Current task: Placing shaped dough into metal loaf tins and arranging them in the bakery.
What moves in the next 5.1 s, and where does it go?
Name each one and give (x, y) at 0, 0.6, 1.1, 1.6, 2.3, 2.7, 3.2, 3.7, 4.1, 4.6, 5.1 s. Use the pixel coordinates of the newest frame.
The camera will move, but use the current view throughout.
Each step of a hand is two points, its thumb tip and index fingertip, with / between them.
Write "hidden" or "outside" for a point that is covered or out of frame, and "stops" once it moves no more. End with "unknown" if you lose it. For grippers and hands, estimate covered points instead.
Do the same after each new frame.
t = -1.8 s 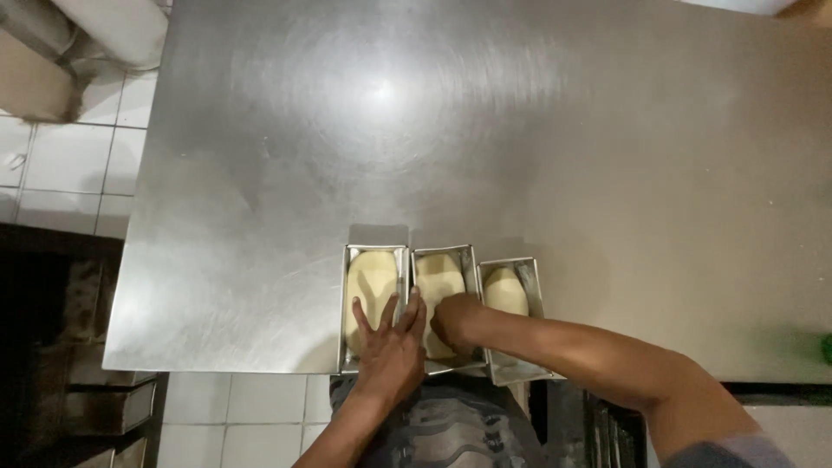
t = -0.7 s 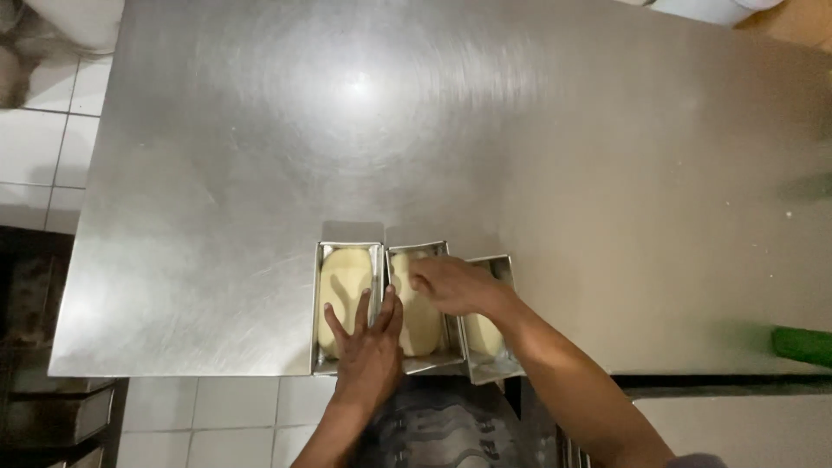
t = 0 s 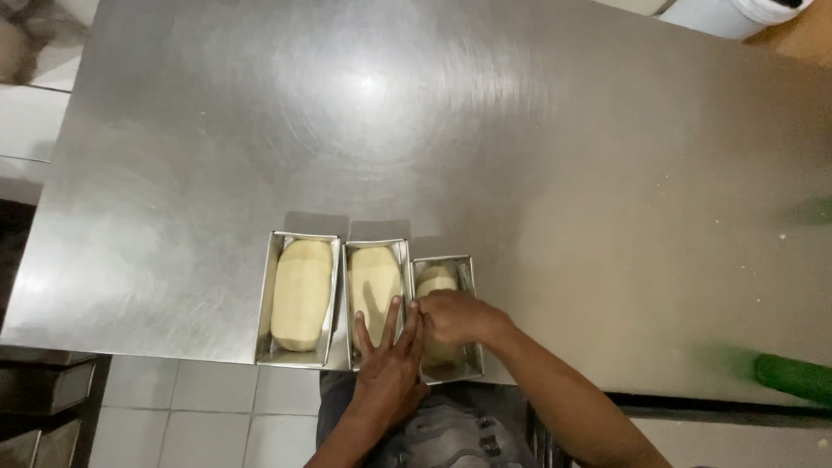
left hand: (421, 387)/(424, 313) (430, 378)/(418, 306) (429, 378)/(420, 303) (427, 369)/(419, 302) (429, 371)/(422, 303) stops
right hand: (422, 322)/(436, 331) (434, 327)/(436, 339) (428, 286)/(438, 299) (431, 350)/(435, 341) (438, 282)/(444, 291) (424, 339)/(452, 351) (430, 310)/(422, 299) (425, 273)/(423, 288) (451, 327)/(450, 332) (429, 365)/(433, 363) (428, 298)/(430, 308)

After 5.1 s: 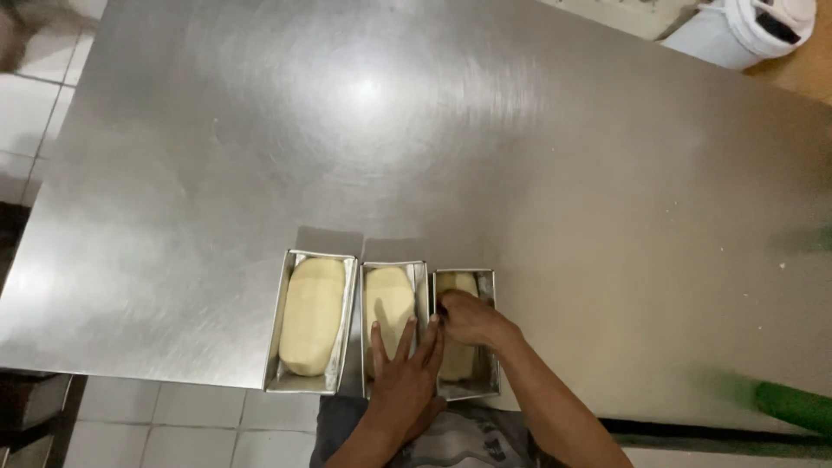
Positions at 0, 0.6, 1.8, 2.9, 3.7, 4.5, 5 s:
left hand: (443, 402)/(443, 327) (445, 402)/(444, 326) (446, 405)/(444, 328) (446, 404)/(444, 327) (444, 401)/(440, 328) (438, 393)/(440, 325) (376, 316)/(446, 338)
right hand: (445, 320)/(447, 331) (448, 333)/(454, 335) (447, 328)/(451, 340) (457, 311)/(465, 311) (458, 382)/(456, 382) (446, 301)/(448, 308) (527, 315)/(526, 329)

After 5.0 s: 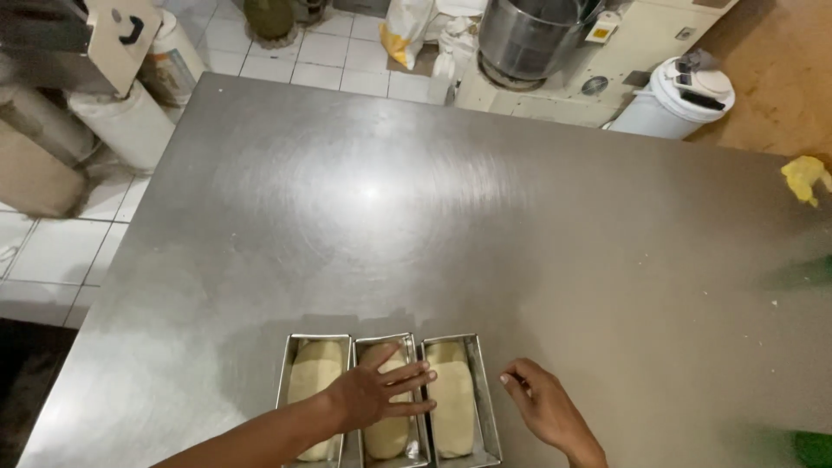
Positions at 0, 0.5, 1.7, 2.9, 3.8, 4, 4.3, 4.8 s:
set of three metal loaf tins with dough: (389, 399) (391, 389) (371, 391) stops
left hand: (367, 393)/(433, 407) (372, 425)/(425, 360) (401, 447)/(404, 394) outside/(408, 396) stops
right hand: (504, 375)/(507, 391) (500, 401)/(499, 411) (430, 394)/(419, 393) (419, 391)/(426, 399) (416, 387)/(409, 395) (418, 386)/(420, 397) (416, 462)/(431, 458) (425, 399)/(425, 411)

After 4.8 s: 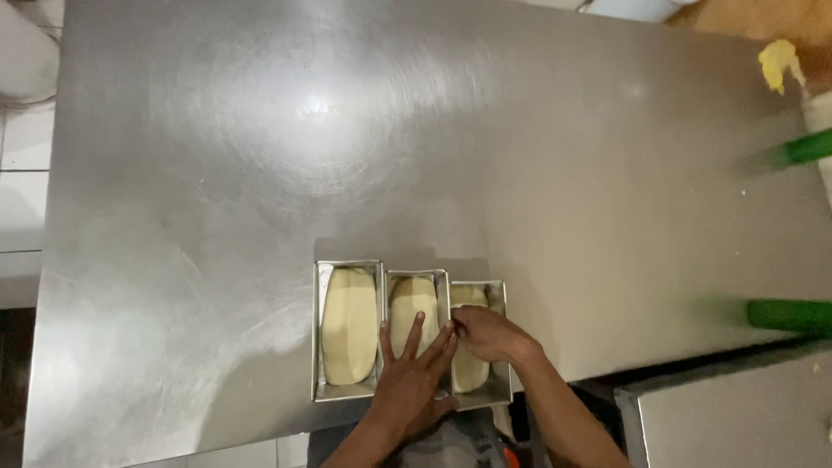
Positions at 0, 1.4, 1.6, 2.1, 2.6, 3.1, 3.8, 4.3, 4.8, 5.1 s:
left hand: (459, 403)/(457, 334) (460, 405)/(457, 333) (442, 395)/(444, 339) (380, 357)/(381, 320) (381, 359)/(378, 321) (382, 358)/(378, 323) (383, 360)/(384, 312) stops
right hand: (463, 330)/(464, 340) (455, 309)/(451, 324) (448, 314)/(447, 318) (398, 323)/(404, 338) (399, 302)/(396, 316) (398, 350)/(412, 365) (401, 318)/(395, 317) (401, 337)/(412, 344) (398, 381)/(399, 384) (398, 347)/(398, 355)

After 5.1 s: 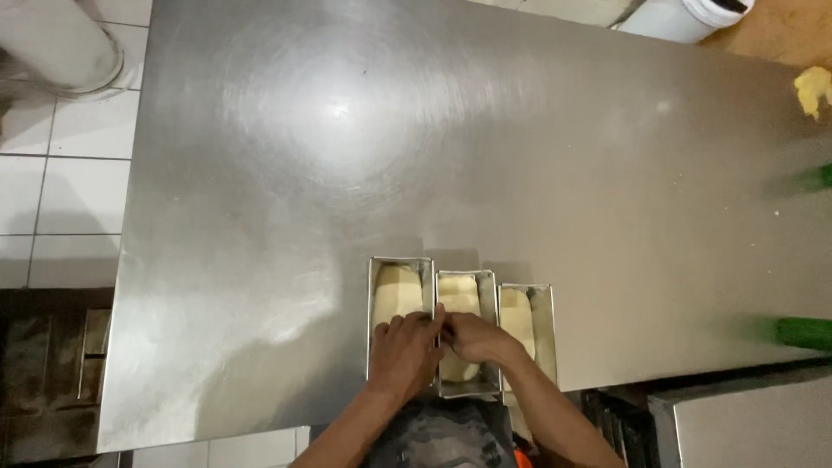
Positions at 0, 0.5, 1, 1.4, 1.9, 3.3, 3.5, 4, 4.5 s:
left hand: (440, 349)/(442, 305) (436, 352)/(442, 305) (445, 345)/(441, 304) (431, 347)/(443, 306) (438, 350)/(444, 305) (373, 346)/(372, 330) (372, 345)/(374, 333) stops
right hand: (448, 340)/(448, 348) (456, 306)/(443, 286) (457, 358)/(474, 364) (444, 365)/(449, 365) (454, 292)/(454, 304) (388, 351)/(402, 357) (380, 344)/(385, 345) (400, 312)/(406, 319) (395, 367)/(401, 366)

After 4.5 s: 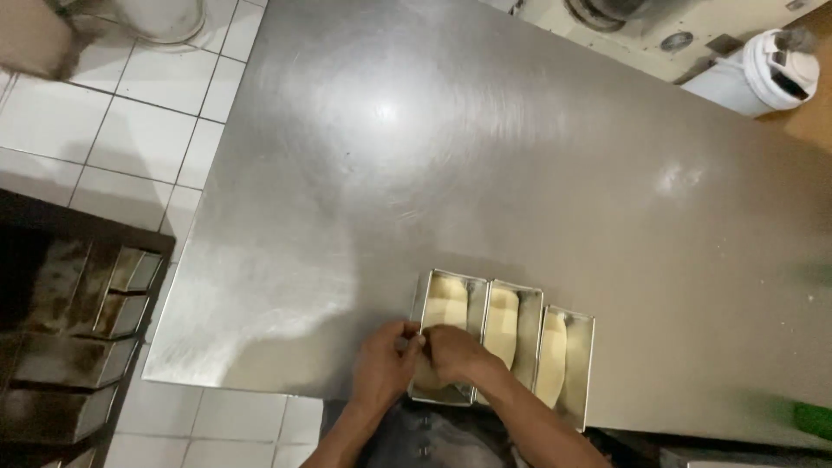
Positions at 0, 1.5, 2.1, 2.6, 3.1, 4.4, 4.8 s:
right hand: (431, 364)/(435, 365) (420, 383)/(419, 374) (440, 312)/(438, 324) (447, 356)/(455, 368) (439, 365)/(424, 345) (464, 371)/(465, 368) (454, 382)/(456, 389)

